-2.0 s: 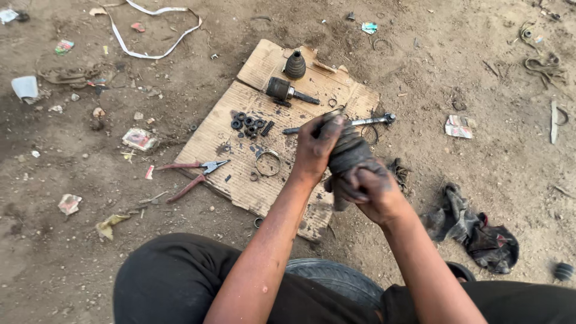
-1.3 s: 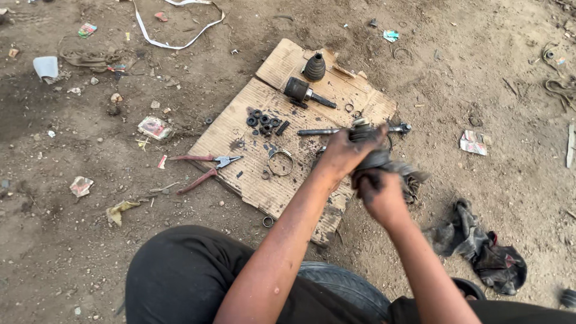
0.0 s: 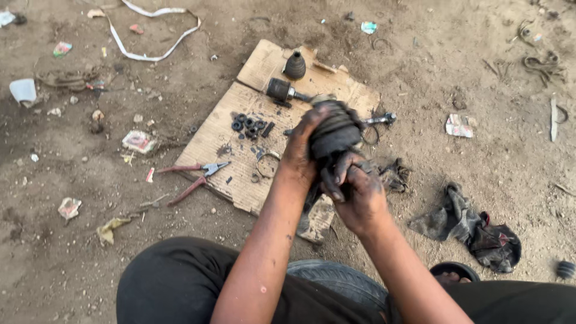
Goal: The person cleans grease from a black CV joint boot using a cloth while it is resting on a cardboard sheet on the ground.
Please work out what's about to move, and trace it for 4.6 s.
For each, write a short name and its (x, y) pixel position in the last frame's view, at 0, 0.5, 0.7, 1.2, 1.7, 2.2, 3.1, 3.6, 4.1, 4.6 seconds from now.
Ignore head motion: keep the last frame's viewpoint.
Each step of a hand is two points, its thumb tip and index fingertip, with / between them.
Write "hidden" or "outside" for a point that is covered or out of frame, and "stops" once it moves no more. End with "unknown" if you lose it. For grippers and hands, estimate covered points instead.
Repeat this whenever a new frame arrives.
black ribbed CV joint boot: (334, 131) (303, 118) (301, 123) (308, 122) (315, 123) (339, 137) (335, 139) (325, 138) (311, 131) (296, 123)
grey wiping cloth: (322, 184) (340, 144) (339, 154) (356, 137) (351, 150) (358, 156) (350, 166) (347, 158) (347, 161) (328, 154)
left hand: (323, 111)/(343, 110) (267, 97)/(304, 96) (262, 99)/(296, 95) (278, 111)/(306, 102) (285, 104)/(316, 104) (317, 110)/(346, 122) (322, 113)/(347, 132) (318, 112)/(332, 125) (298, 102)/(318, 114) (277, 97)/(301, 109)
right hand: (342, 172)/(345, 179) (366, 170)/(371, 166) (375, 169)/(376, 164) (385, 161)/(384, 154) (384, 154)/(381, 131) (390, 148)/(425, 107) (390, 137)/(412, 109) (368, 150)/(376, 120) (384, 141)/(388, 133) (430, 129)/(427, 131)

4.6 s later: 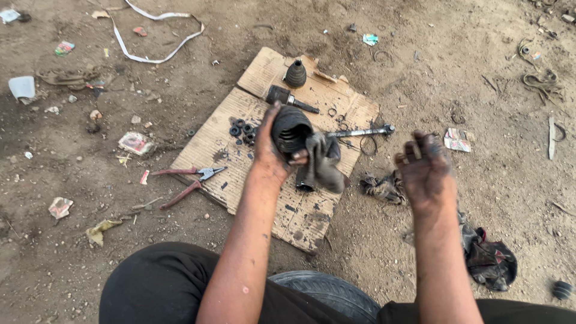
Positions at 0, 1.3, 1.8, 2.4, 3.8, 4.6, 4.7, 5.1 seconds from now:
black ribbed CV joint boot: (292, 131) (295, 139) (296, 140) (296, 141) (301, 143) stops
grey wiping cloth: (323, 162) (306, 171) (305, 173) (302, 175) (308, 177) stops
left hand: (273, 105)/(297, 117) (284, 107)/(300, 125) (287, 110)/(299, 125) (286, 113)/(299, 127) (292, 115)/(306, 131) (294, 119)/(304, 130) stops
right hand: (425, 139)/(421, 141) (387, 190)/(387, 177) (394, 192)/(398, 178) (402, 205)/(374, 183) (412, 196)/(398, 188) (410, 186)/(404, 185) (411, 185)/(408, 185) (411, 208)/(399, 200)

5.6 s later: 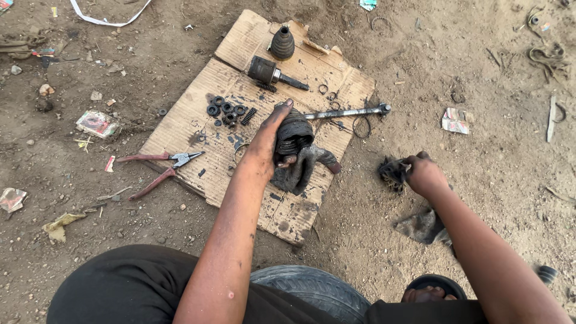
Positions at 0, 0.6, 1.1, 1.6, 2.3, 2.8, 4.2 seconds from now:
black ribbed CV joint boot: (293, 133) (297, 132) (296, 131) (297, 124) (253, 106) (292, 130) (301, 113)
grey wiping cloth: (300, 169) (301, 170) (299, 170) (319, 160) (316, 200) (317, 156) (324, 152)
small crumpled greasy rag: (392, 173) (389, 173) (387, 175) (383, 197) stops
left hand: (287, 101)/(297, 116) (288, 102)/(295, 109) (287, 102)/(295, 109) (276, 93)/(310, 116) (222, 81)/(251, 89) (282, 120)/(279, 119) (279, 109)/(306, 107)
right hand: (410, 174)/(406, 164) (394, 187)/(393, 183) (391, 185)/(399, 153) (308, 186)/(319, 169) (342, 160)/(317, 164) (343, 165)/(306, 159) (336, 159)/(329, 133)

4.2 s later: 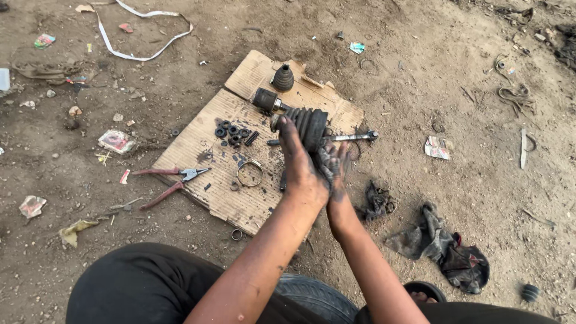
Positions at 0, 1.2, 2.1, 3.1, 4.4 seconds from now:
black ribbed CV joint boot: (304, 128) (333, 133) (359, 175) (304, 137) (301, 130)
grey wiping cloth: (324, 164) (347, 183) (369, 198) (338, 193) (375, 158)
left hand: (285, 122)/(308, 123) (316, 122)/(325, 129) (340, 156)/(323, 164) (275, 124)/(320, 124) (271, 114)/(308, 115)
right hand: (335, 170)/(329, 147) (350, 168)/(409, 115) (385, 161)/(393, 149) (350, 190)/(347, 192) (395, 161)/(405, 162)

